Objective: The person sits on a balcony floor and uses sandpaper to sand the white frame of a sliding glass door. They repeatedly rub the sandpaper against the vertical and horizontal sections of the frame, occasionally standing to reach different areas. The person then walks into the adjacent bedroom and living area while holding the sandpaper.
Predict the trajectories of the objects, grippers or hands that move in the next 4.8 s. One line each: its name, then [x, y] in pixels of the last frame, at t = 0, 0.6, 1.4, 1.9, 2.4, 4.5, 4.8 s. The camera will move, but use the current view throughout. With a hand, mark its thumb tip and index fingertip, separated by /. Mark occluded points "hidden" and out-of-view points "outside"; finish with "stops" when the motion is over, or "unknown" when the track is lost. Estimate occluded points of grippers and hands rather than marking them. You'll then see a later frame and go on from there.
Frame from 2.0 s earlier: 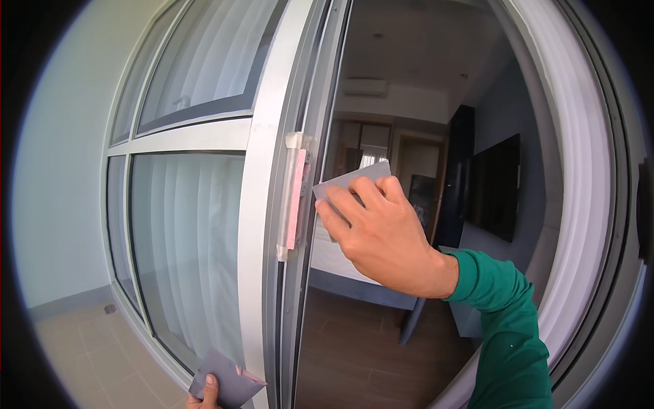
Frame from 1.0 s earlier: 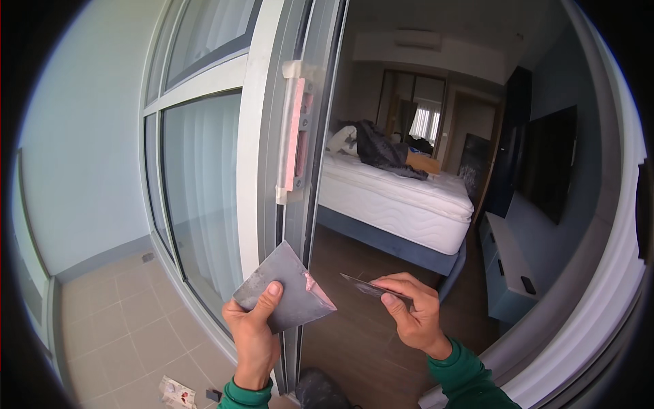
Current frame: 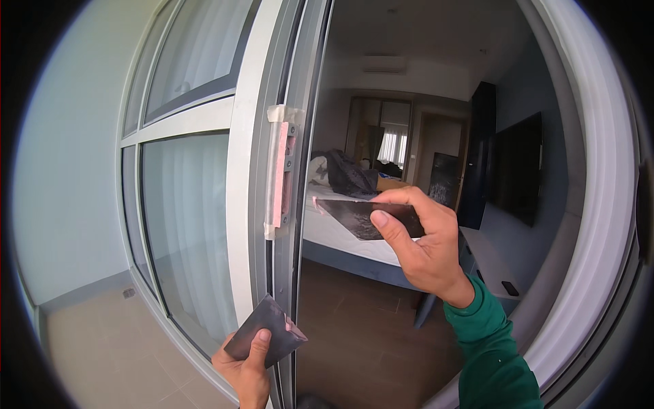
flat metal putty scraper: [267, 333] [254, 349] [254, 352] [250, 354] [268, 343] [250, 342] [240, 349]
flat metal putty scraper: [368, 219] [330, 154] [329, 144] [318, 146] [339, 325] [346, 161] [329, 153]
left hand: [264, 330]/[261, 330] [250, 347]/[248, 338] [247, 351]/[244, 342] [243, 352]/[242, 345] [249, 334]/[257, 321] [232, 328]/[239, 316] [228, 340]/[233, 324]
right hand: [379, 216]/[379, 203] [330, 133]/[335, 136] [320, 122]/[339, 121] [327, 123]/[338, 127] [342, 297]/[334, 298] [356, 142]/[355, 132] [340, 129]/[337, 116]

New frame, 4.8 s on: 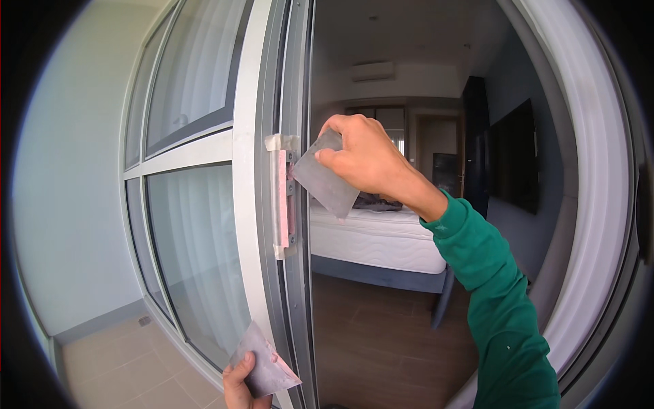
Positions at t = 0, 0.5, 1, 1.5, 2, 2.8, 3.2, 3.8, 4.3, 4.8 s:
flat metal putty scraper: [263, 363] [254, 369] [265, 367] [297, 346] [257, 326] [260, 332] [264, 335] [252, 362] [245, 368] [224, 370]
flat metal putty scraper: [327, 176] [318, 179] [363, 293] [336, 362] [357, 333] [310, 343] [309, 345] [343, 193] [340, 175] [376, 247]
left hand: [251, 356]/[254, 341] [241, 362]/[247, 349] [248, 359]/[257, 347] [282, 334]/[284, 328] [240, 322]/[241, 314] [263, 339]/[264, 339] [271, 346]/[272, 349] [244, 366]/[247, 360] [238, 373]/[239, 365] [212, 374]/[207, 356]
right hand: [334, 153]/[330, 140] [327, 156]/[336, 151] [367, 266]/[365, 259] [330, 339]/[320, 339] [366, 322]/[365, 315] [313, 336]/[310, 326] [314, 336]/[310, 325] [356, 217]/[327, 200] [351, 204]/[318, 185] [385, 263]/[379, 234]

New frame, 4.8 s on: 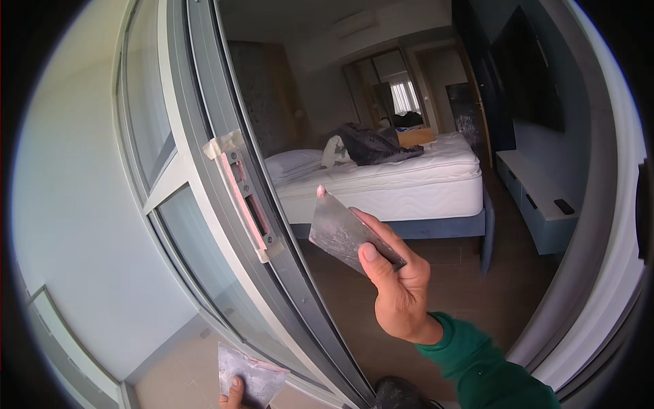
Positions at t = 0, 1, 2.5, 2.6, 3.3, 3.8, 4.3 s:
flat metal putty scraper: [250, 375] outside [190, 357] [171, 339] [125, 323] [145, 203] [73, 204]
flat metal putty scraper: [349, 233] [203, 232] [300, 257] [317, 238] [269, 199] [216, 215] [251, 184]
left hand: [238, 382]/[234, 365] outside [177, 353]/[182, 339] [157, 334]/[165, 320] [127, 301]/[135, 318] [140, 179]/[160, 211] [76, 190]/[84, 204]
right hand: [365, 251]/[351, 215] [232, 202]/[212, 183] [333, 245]/[318, 231] [348, 228]/[334, 211] [280, 218]/[271, 184] [191, 283]/[170, 183] [255, 199]/[262, 179]

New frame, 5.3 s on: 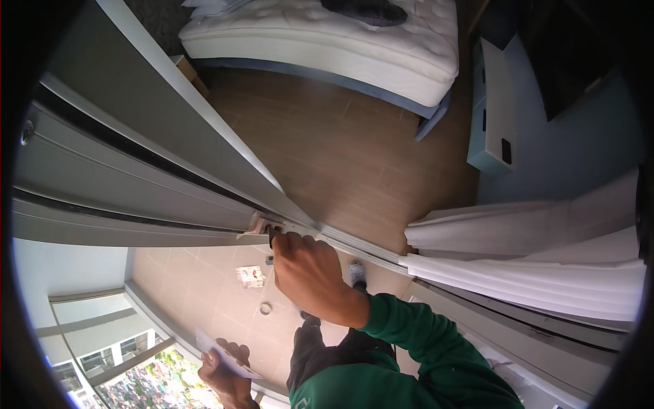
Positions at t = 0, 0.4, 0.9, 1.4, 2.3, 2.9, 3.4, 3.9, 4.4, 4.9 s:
flat metal putty scraper: [225, 357] [230, 349] [237, 345] [267, 338] [239, 365] [248, 377] [256, 376] [247, 361] [252, 361] [245, 337]
flat metal putty scraper: [272, 236] [269, 231] [330, 295] [310, 354] [341, 272] [294, 234] [287, 233] [277, 241] [345, 273] [330, 267]
left hand: [209, 351]/[215, 351] [214, 345]/[220, 343] [216, 339]/[226, 335] [250, 344]/[256, 329] [219, 369]/[229, 359] [220, 374]/[235, 366] [225, 372]/[235, 364] [238, 361]/[241, 359] [240, 363]/[241, 348] [224, 340]/[229, 324]
right hand: [285, 260]/[285, 251] [286, 255]/[284, 249] [343, 303]/[336, 289] [344, 369]/[329, 360] [348, 268]/[345, 258] [300, 239]/[305, 237] [294, 236]/[298, 231] [286, 255]/[288, 247] [347, 268]/[351, 263] [332, 261]/[330, 253]

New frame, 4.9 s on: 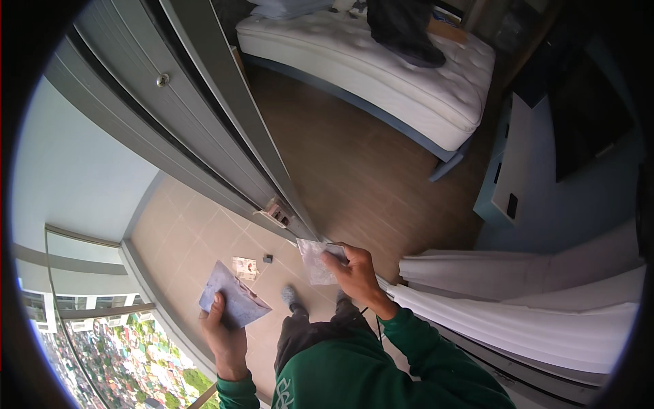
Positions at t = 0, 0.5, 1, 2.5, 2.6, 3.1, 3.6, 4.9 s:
flat metal putty scraper: [233, 298] [243, 267] [250, 269] [240, 316] [240, 315] [245, 311] [245, 313] [236, 317]
flat metal putty scraper: [321, 261] [308, 269] [310, 269] [299, 237] [299, 237] [302, 238] [306, 235] hidden
left hand: [215, 293]/[223, 284] [229, 265]/[236, 265] [239, 268]/[244, 264] [227, 315]/[225, 306] [228, 315]/[226, 306] [234, 309]/[232, 300] [233, 311]/[235, 305] [222, 315]/[223, 310]
right hand: [324, 256]/[324, 250] [329, 283]/[307, 273] [332, 286]/[307, 274] [303, 223]/[300, 221] [302, 223]/[300, 221] [305, 223]/[305, 224] [307, 224]/[312, 225] [294, 257]/[285, 217]

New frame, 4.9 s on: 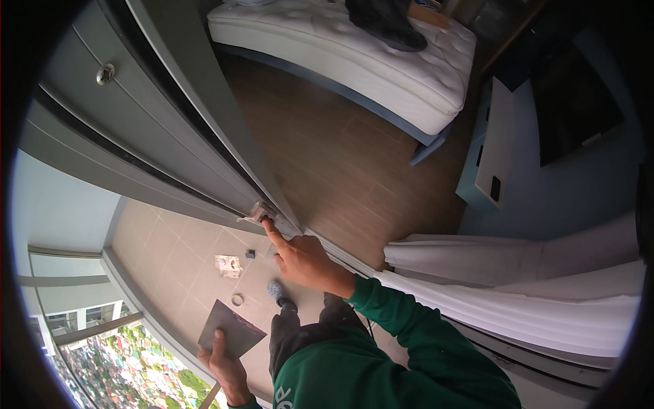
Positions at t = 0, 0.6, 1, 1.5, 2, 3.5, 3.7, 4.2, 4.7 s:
flat metal putty scraper: [230, 331] [239, 322] [268, 304] [255, 294] [255, 299] [236, 333] stops
flat metal putty scraper: hidden [305, 316] [313, 317] [324, 289] [306, 282] [298, 240] [308, 250] hidden hidden
left hand: [216, 331]/[215, 325] [223, 317]/[234, 309] [252, 292]/[261, 283] [243, 293]/[247, 288] [248, 299]/[250, 294] [226, 332]/[228, 325] stops
right hand: [283, 259]/[270, 217] [300, 309]/[269, 276] [315, 318]/[287, 287] [329, 287]/[330, 276] [315, 279]/[317, 272] [303, 227]/[308, 227] [313, 246]/[308, 226] [308, 241]/[274, 216] [301, 237]/[271, 213]

